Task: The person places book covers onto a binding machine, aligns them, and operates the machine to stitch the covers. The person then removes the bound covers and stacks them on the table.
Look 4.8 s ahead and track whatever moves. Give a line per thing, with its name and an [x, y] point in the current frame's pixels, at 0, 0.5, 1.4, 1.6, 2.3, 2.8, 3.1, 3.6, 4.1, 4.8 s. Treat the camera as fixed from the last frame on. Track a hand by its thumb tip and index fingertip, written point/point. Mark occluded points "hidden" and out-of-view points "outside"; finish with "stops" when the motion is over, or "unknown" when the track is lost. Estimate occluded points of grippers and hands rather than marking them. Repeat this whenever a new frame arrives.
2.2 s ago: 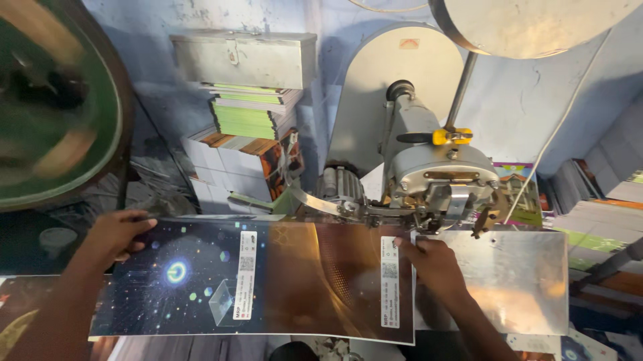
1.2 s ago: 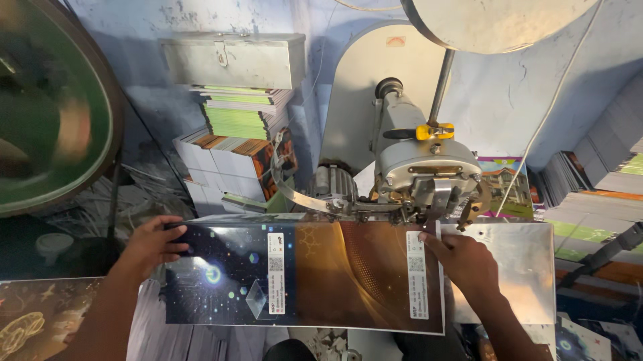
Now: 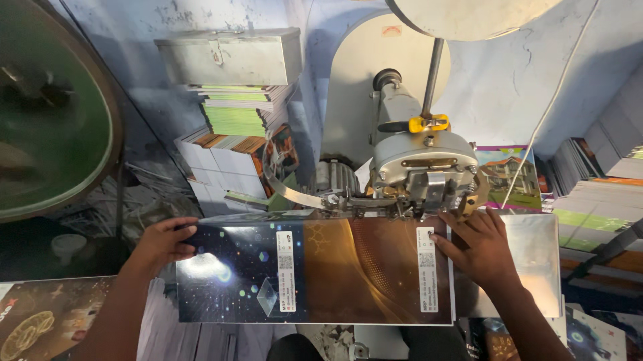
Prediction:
blue and brown printed booklet: [309, 271] [313, 270] [351, 267] [357, 268] [369, 266] [389, 267] [403, 269] [408, 269] [413, 268] [446, 268]
left hand: [192, 229]/[196, 222] [194, 229]/[197, 221] [231, 225]/[226, 214] [235, 226]/[230, 215] [247, 226]/[242, 214] [267, 229]/[246, 211] [275, 231]/[266, 219] [282, 232]/[272, 217] [284, 235]/[272, 222] [313, 244]/[315, 231]
right hand: [436, 243]/[442, 213] [436, 243]/[444, 214] [481, 240]/[484, 211] [487, 241]/[490, 211] [496, 237]/[503, 206] [429, 237]/[432, 210] [436, 237]/[440, 211] [445, 237]/[450, 213] [439, 234]/[447, 215] [432, 234]/[440, 211]

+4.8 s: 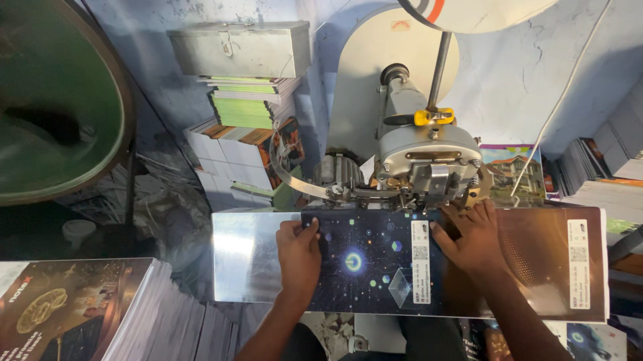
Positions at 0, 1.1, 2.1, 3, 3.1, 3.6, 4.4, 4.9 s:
blue and brown printed booklet: [447, 263] [489, 263] [510, 264] [550, 262] [552, 263] [556, 263] [572, 259] [598, 273]
left hand: [315, 234]/[317, 221] [352, 245]/[355, 223] [372, 251]/[378, 226] [407, 252]/[409, 229] [410, 251]/[412, 229] [414, 253]/[415, 228] [414, 263]/[420, 235] [420, 265]/[426, 232]
right hand: [434, 228]/[443, 206] [440, 232]/[447, 206] [428, 233]/[433, 208] [454, 231]/[464, 218] [456, 231]/[466, 217] [460, 234]/[470, 214] [561, 254]/[537, 205] [605, 267]/[604, 245]

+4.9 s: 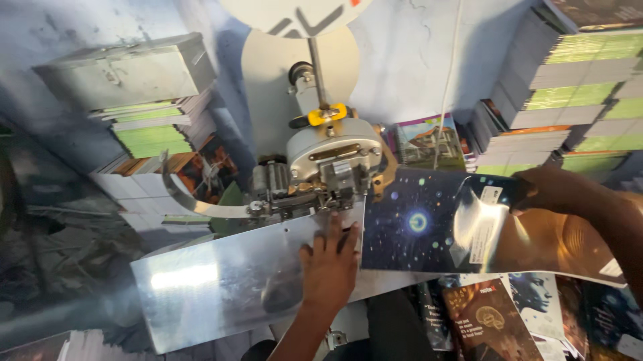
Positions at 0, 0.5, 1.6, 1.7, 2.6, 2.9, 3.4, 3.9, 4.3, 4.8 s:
blue and brown printed booklet: [502, 225] [585, 260] [504, 317] [468, 300] stops
blue and brown printed booklet: [35, 349] [35, 349] [35, 349] [35, 349] [35, 349] [35, 349] [35, 349] [35, 349] outside outside
left hand: [356, 257]/[354, 224] [359, 256]/[358, 224] [366, 258]/[365, 225] [365, 258]/[364, 225] [353, 263]/[340, 225] [321, 270]/[310, 237] [232, 307]/[211, 276] [117, 357]/[77, 337] outside outside
right hand: [516, 213]/[512, 193] [609, 270]/[616, 269] [494, 273]/[503, 251] [495, 262]/[503, 245] [416, 231]/[422, 201] [382, 242]/[383, 212] [326, 257]/[317, 236] [320, 262]/[310, 239] [319, 263]/[310, 239] [282, 304]/[273, 277]

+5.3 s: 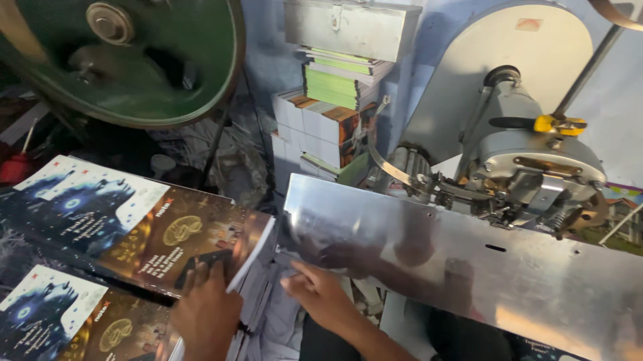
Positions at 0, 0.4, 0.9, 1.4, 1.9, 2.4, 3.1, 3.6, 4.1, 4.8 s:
blue and brown printed booklet: [136, 229] [140, 234] [193, 246] [255, 248] [278, 250] [279, 249] [277, 253] [280, 255] [285, 260] [282, 263]
left hand: [220, 288]/[215, 263] [238, 291]/[228, 267] [286, 287]/[269, 271] [295, 228]/[284, 193] [301, 226]/[298, 202] [305, 227]/[297, 200] [304, 229]/[293, 203] [278, 220]/[261, 207] [204, 208]/[180, 194] [147, 251]/[132, 260]
right hand: [287, 282]/[291, 265] [259, 255]/[250, 263] [301, 267]/[295, 252] [372, 266]/[360, 248] [394, 264]/[386, 252] [393, 264]/[385, 253] [397, 292]/[390, 283] [403, 303]/[394, 301] [412, 304]/[403, 301] [413, 300]/[402, 297]

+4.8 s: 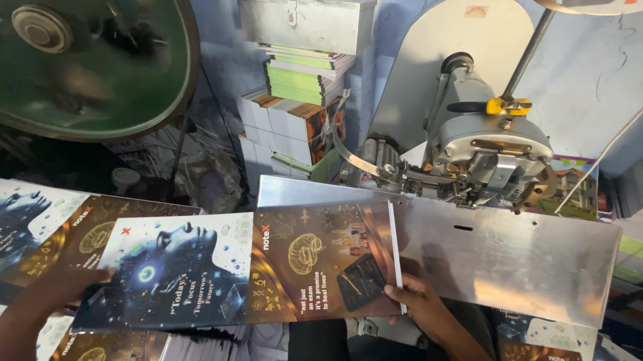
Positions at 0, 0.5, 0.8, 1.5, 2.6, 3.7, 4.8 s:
blue and brown printed booklet: [249, 267] [243, 261] [234, 238] [212, 238] [220, 191] [292, 227] [346, 232]
left hand: [113, 268]/[98, 280] [86, 279]/[84, 296] [49, 248]/[55, 254] [33, 200]/[29, 191] [75, 120]/[64, 108] [193, 169]/[194, 160] [241, 174]/[243, 165]
right hand: [390, 288]/[379, 286] [392, 273]/[385, 270] [420, 233]/[391, 235] [392, 247]/[376, 236] [368, 208]/[357, 198] [427, 216]/[426, 220] [481, 231]/[499, 200]

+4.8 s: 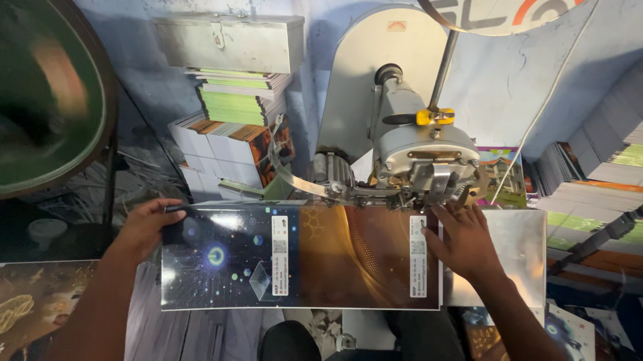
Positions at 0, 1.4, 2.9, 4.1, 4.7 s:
blue and brown printed booklet: [299, 257] [333, 259] [379, 258] [417, 257] [438, 258]
left hand: [180, 214]/[182, 203] [216, 216]/[211, 205] [260, 215]/[251, 202] [290, 225]/[282, 211] [310, 229]/[309, 217]

